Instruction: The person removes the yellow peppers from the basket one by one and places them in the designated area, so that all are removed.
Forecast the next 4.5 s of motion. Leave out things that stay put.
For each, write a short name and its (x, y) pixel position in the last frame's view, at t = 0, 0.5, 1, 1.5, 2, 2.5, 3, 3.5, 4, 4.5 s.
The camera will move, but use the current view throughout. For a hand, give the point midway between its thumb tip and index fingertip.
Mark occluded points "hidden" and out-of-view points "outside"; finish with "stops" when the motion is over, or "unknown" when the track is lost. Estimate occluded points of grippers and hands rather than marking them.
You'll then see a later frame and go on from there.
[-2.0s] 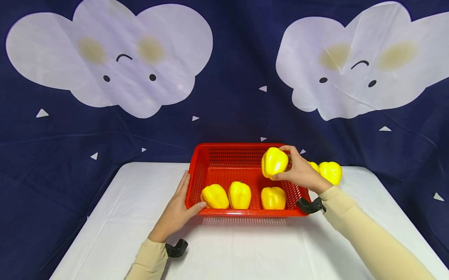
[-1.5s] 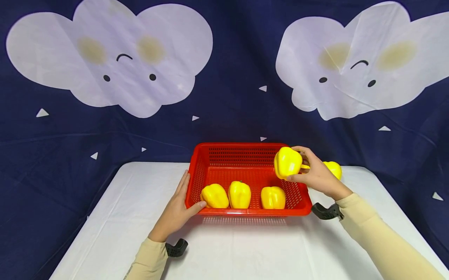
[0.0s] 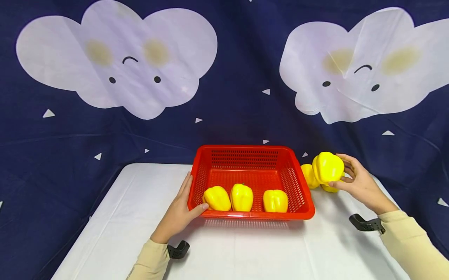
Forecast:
yellow bell pepper: (328, 169) (339, 170) (346, 170) (351, 171) (356, 172) (360, 174) (361, 177) (359, 181) stops
right hand: (334, 168) (345, 170) (352, 171) (357, 170) (361, 172) (365, 174) (366, 177) (366, 183) stops

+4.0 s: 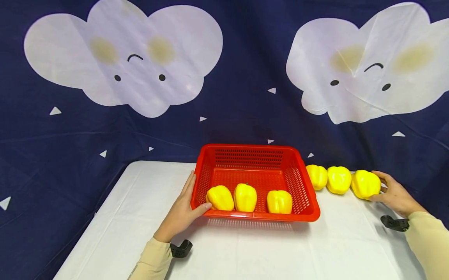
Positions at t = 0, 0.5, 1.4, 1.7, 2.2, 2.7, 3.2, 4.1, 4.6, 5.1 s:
right hand: (373, 186) (375, 186) (369, 173) (356, 173) (323, 173) (284, 170) (256, 166) (227, 170) (220, 182) (221, 194)

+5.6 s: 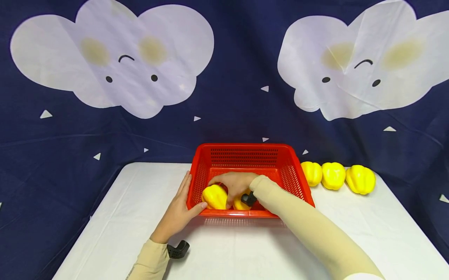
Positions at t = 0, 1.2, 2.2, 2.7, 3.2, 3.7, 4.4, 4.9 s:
yellow bell pepper: (215, 197) (215, 197) (218, 181) (226, 177) (236, 179) (249, 184) (271, 190) (287, 192)
right hand: (217, 199) (218, 201) (219, 182) (226, 177) (237, 179) (250, 185) (275, 189) (292, 192)

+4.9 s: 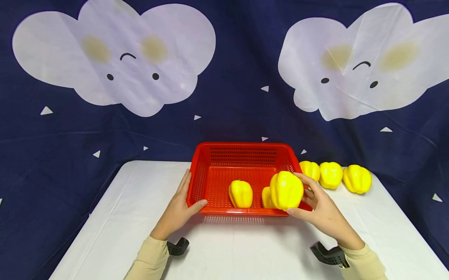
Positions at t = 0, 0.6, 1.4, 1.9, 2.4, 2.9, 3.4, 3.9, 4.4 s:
yellow bell pepper: (286, 191) (308, 194) (327, 195) (328, 196) (323, 199) (319, 201) (316, 202) stops
right hand: (291, 190) (314, 195) (334, 196) (336, 197) (330, 199) (324, 201) (320, 201) stops

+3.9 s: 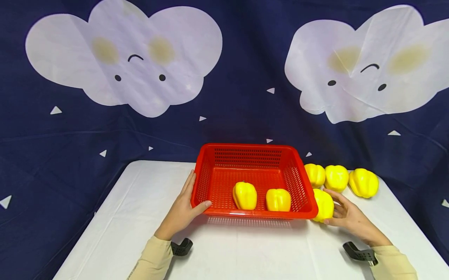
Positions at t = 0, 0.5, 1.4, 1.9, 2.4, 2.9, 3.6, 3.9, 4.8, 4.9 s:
right hand: (324, 205) (324, 204) (331, 196) (322, 186) (303, 179) (283, 172) (264, 170) (255, 173) (244, 186) (244, 189)

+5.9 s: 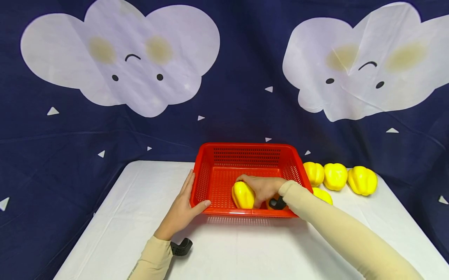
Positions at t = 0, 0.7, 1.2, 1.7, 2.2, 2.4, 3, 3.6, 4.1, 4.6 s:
yellow bell pepper: (243, 195) (240, 193) (240, 185) (247, 180) (255, 181) (258, 181) (271, 185) (287, 190) (303, 190) (317, 194)
right hand: (245, 197) (242, 196) (242, 188) (249, 182) (257, 182) (261, 182) (274, 188) (292, 191) (307, 192) (324, 195)

